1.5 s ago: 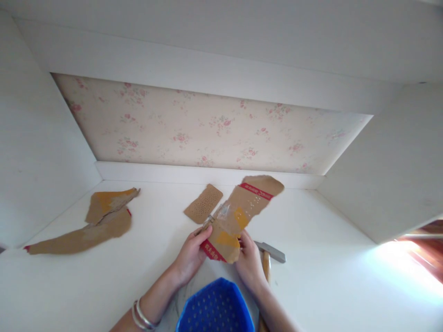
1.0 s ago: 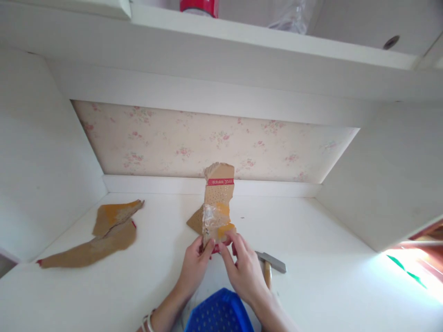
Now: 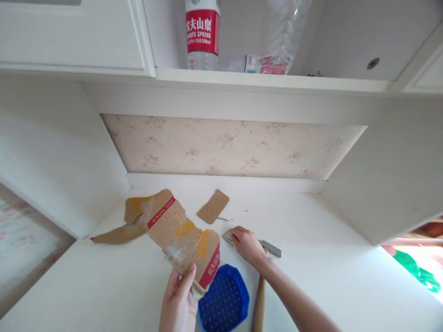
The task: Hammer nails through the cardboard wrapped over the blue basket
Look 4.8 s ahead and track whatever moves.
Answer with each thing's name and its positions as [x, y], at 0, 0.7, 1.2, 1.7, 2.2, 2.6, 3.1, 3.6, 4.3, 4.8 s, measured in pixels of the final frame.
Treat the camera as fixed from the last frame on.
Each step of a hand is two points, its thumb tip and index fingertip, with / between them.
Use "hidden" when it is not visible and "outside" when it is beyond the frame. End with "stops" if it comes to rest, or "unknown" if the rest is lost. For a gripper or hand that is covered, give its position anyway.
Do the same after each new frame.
large perforated cardboard with red stripes: [183, 240] [202, 283] [214, 288] [214, 280] [208, 283] [208, 283] [207, 279] [205, 277] [202, 282] [200, 283]
single thin nail: hidden [241, 223] [241, 223] [241, 223] [241, 223] [241, 223] [240, 222] [243, 220] [232, 255] hidden
right hand: [227, 236]/[228, 233] [255, 270]/[252, 286] [254, 271]/[253, 288] [254, 265]/[248, 277] [250, 263]/[242, 256] [251, 260]/[243, 253] [241, 228]/[241, 222] [245, 223]/[243, 223] [237, 250]/[232, 255] [234, 254]/[228, 258]

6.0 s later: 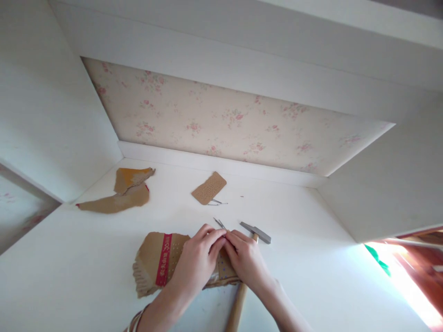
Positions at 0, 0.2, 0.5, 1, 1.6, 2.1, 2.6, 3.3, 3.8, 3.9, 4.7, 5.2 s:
hammer with wooden handle: [242, 286] [242, 286] [242, 286] [242, 286] [248, 269] [258, 274] [269, 265] [287, 265] [267, 257] [265, 255] [258, 260] [258, 258]
left hand: [220, 238]/[228, 233] [221, 240]/[228, 237] [220, 237]/[224, 238] [218, 236]/[218, 236] [214, 238]/[219, 238] [209, 242]/[220, 240] [209, 242]/[220, 241] [221, 239]/[226, 239] [222, 239]/[228, 240] [222, 239]/[228, 241] [221, 238]/[224, 248] [220, 239]/[224, 249]
right hand: [225, 239]/[219, 246] [225, 239]/[221, 249] [226, 242]/[221, 236] [254, 287]/[255, 283] [241, 284]/[250, 266] [252, 287]/[252, 274] [263, 286]/[264, 273] [277, 287]/[284, 268] [271, 286]/[271, 279] [272, 285]/[270, 274] [270, 288]/[266, 276] [273, 289]/[266, 275]

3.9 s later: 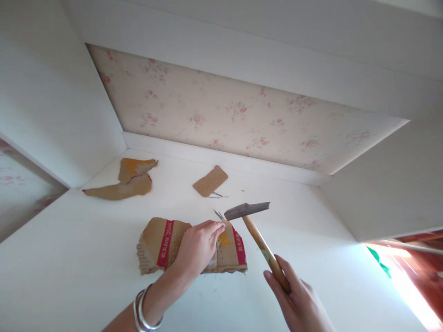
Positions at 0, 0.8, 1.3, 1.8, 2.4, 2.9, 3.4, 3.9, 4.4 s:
hammer with wooden handle: [262, 245] [260, 250] [262, 249] [261, 253] [259, 251] [253, 247] [246, 246] stops
left hand: [221, 229]/[227, 231] [220, 227]/[223, 238] [219, 228]/[222, 238] [218, 229]/[222, 240] [221, 235]/[221, 234] [220, 231]/[223, 235] [219, 231]/[222, 238] [220, 233]/[220, 236] [221, 237]/[217, 228]
right hand: [268, 274]/[267, 264] [266, 277]/[262, 266] [268, 277]/[263, 264] [267, 281]/[263, 265] [271, 280]/[265, 263] stops

